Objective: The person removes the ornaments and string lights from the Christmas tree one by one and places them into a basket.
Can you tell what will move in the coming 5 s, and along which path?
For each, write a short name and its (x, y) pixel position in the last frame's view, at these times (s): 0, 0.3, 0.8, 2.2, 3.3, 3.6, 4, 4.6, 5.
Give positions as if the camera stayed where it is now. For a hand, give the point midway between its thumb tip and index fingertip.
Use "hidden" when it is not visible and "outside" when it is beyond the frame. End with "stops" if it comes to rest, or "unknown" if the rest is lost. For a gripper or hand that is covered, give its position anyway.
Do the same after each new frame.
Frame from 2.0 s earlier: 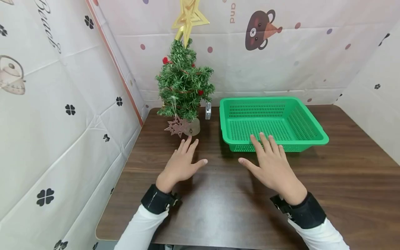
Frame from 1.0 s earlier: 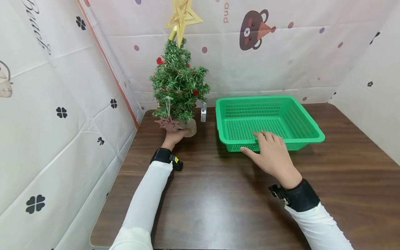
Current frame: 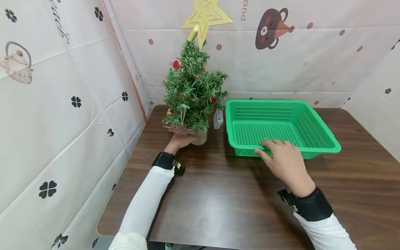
gold star tree topper: (204, 13) (204, 13) (204, 13) (244, 18) (262, 111) (262, 120) (257, 129) (258, 132) (254, 138)
right hand: (260, 149) (257, 128) (242, 47) (270, 14) (278, 105) (279, 114) (273, 121) (275, 129) (274, 134)

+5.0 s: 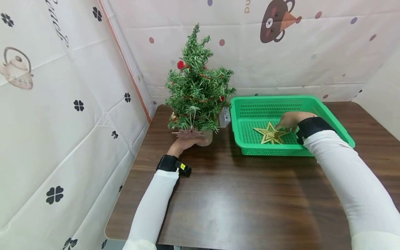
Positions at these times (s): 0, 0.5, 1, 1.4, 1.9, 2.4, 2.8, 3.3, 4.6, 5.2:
gold star tree topper: (271, 134) (259, 141) stops
pink glitter star ornament: (189, 134) (189, 134) (189, 134) (189, 134) (192, 141) (200, 140) (203, 139) (213, 134) (256, 134) (271, 141)
left hand: (205, 136) (204, 137) (199, 128) (201, 137) (201, 128) (202, 128) (200, 130) stops
right hand: (281, 127) (272, 101) (223, 119) (201, 121) (198, 119) (206, 111) (210, 107) (231, 98) (276, 112) (296, 125)

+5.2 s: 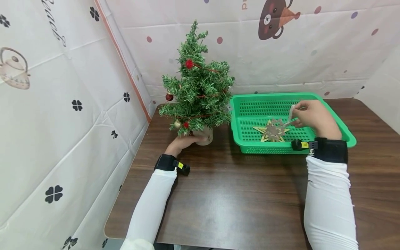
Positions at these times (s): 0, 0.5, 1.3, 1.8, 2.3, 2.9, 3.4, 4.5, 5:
pink glitter star ornament: (275, 130) (276, 134) (272, 137) (269, 136) (268, 137) (260, 142) stops
left hand: (199, 131) (199, 133) (207, 131) (207, 133) (208, 132) (203, 128) (205, 131) (206, 131) (201, 131)
right hand: (294, 112) (300, 121) (295, 128) (289, 135) (288, 140) (284, 125) (252, 119) (201, 128) (194, 133)

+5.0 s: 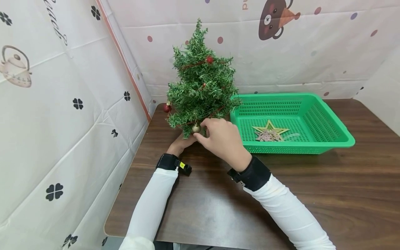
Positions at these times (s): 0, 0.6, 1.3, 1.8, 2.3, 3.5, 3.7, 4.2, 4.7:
small gold bauble: (196, 128) (196, 128) (202, 121) (204, 119) (214, 110) (257, 128) (256, 130) hidden hidden
right hand: (199, 133) (199, 130) (205, 124) (206, 123) (218, 112) (262, 135) (261, 137) (256, 143) (255, 148)

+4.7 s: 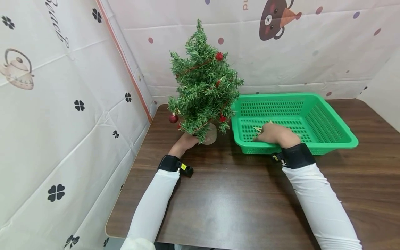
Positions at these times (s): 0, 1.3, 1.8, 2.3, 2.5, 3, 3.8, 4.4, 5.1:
dark red bauble: (173, 118) (173, 118) (173, 118) (173, 118) (173, 118) (173, 118) (173, 118) (173, 118) (200, 126)
right hand: (260, 141) (257, 133) (234, 130) (225, 125) (224, 127) (223, 126) (219, 126) (209, 129) (203, 128)

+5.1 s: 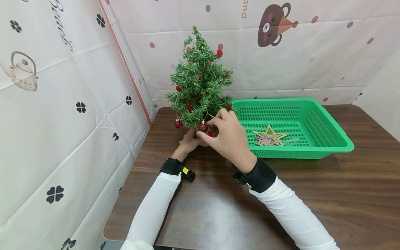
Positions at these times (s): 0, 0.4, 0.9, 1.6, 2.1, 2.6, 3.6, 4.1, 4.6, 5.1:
dark red bauble: (202, 128) (205, 122) (218, 112) (245, 109) (249, 131) hidden hidden hidden hidden hidden
right hand: (205, 130) (208, 123) (218, 114) (246, 112) (252, 138) (253, 145) (253, 143) (244, 128) (244, 120) (245, 119)

